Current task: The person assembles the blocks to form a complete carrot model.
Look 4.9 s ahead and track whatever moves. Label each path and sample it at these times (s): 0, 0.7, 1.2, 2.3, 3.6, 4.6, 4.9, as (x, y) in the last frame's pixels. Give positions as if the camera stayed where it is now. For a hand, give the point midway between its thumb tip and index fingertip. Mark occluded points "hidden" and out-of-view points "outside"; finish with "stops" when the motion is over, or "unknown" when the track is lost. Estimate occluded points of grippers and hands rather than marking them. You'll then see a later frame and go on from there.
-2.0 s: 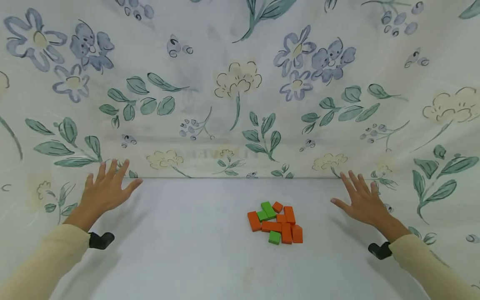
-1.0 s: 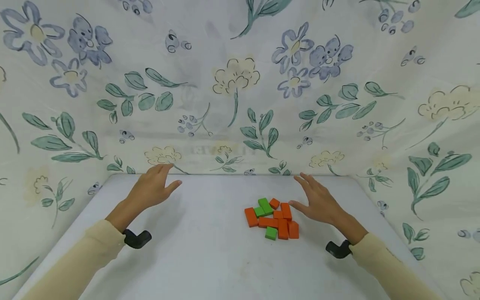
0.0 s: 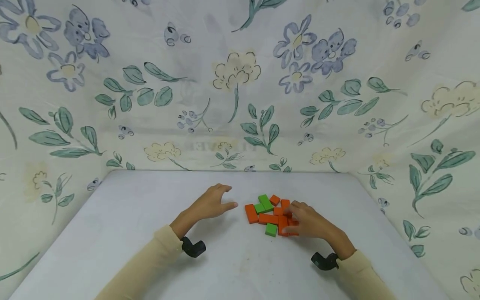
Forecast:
long orange block: (251, 213) (251, 213) (228, 211) (212, 219) stops
long orange block: (283, 226) (283, 226) (283, 226) (268, 206) (224, 217) stops
left hand: (229, 197) (247, 215) (223, 213) (209, 219) stops
right hand: (279, 225) (278, 228) (278, 229) (263, 209) (218, 219) (243, 213) (263, 220)

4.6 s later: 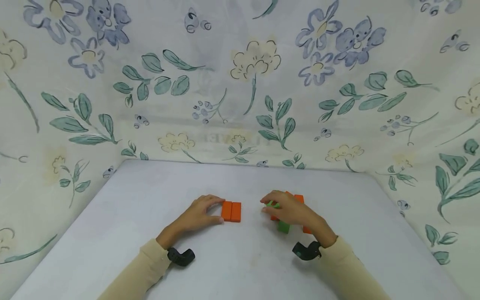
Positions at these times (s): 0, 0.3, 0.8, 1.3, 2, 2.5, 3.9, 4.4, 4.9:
long orange block: (275, 217) (279, 215) (283, 219) (284, 219) (284, 215) (268, 200) (245, 212) stops
right hand: (256, 208) (276, 217) (278, 221) (280, 223) (280, 216) (265, 202) (239, 213) (235, 214) (235, 213)

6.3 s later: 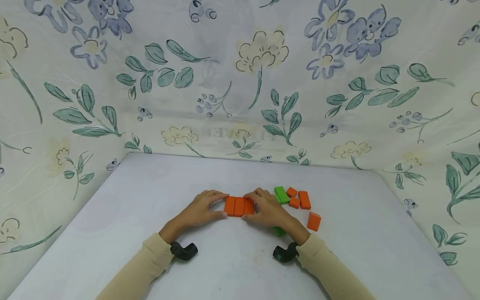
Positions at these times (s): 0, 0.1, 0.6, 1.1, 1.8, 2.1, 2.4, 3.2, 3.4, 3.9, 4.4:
small orange square block: (294, 203) (294, 203) (294, 203) (294, 203) (294, 203) (294, 203) (294, 203) (292, 207) (290, 206) (276, 206) (263, 209)
right hand: (238, 208) (238, 208) (238, 208) (257, 204) (299, 200) (295, 201) (292, 206) (288, 209) (287, 209) (274, 208) (260, 210)

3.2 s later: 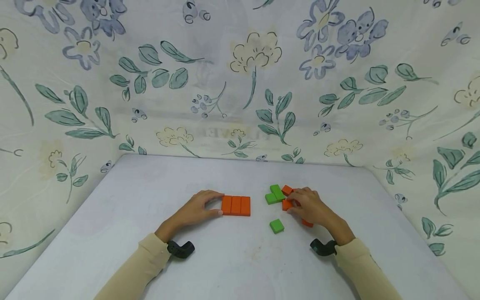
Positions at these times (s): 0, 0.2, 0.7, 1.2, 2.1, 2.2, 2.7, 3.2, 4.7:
small orange square block: (287, 204) (286, 204) (272, 204) (260, 207) (235, 218) stops
right hand: (283, 207) (282, 207) (269, 206) (256, 209) (231, 219) (229, 220) (228, 219) (229, 220) (271, 187)

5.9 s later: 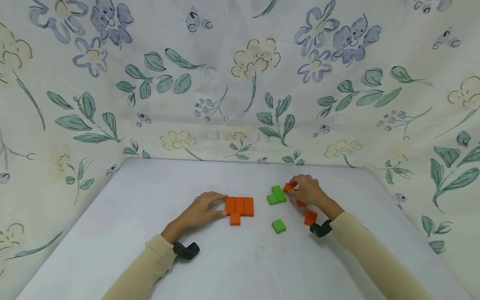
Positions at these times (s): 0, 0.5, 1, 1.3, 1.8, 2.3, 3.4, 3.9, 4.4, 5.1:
small orange square block: (289, 187) (287, 183) (279, 185) (275, 189) (265, 198) (252, 205) (245, 218) stops
right hand: (284, 189) (284, 184) (275, 186) (270, 190) (261, 198) (249, 207) (241, 219) (241, 220) (244, 214) (295, 197)

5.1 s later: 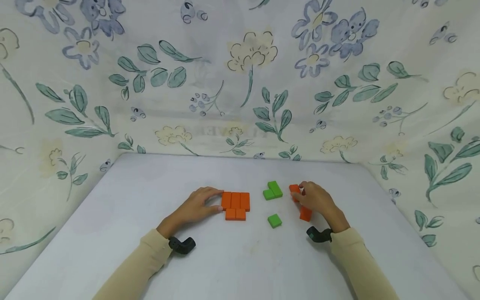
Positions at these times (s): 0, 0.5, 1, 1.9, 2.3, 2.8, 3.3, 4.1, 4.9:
long orange block: (295, 192) (296, 192) (296, 192) (293, 184) (276, 184) (251, 203) (239, 216) (235, 223) (236, 224)
right hand: (291, 193) (291, 195) (293, 198) (292, 187) (276, 188) (251, 206) (239, 218) (235, 223) (236, 227)

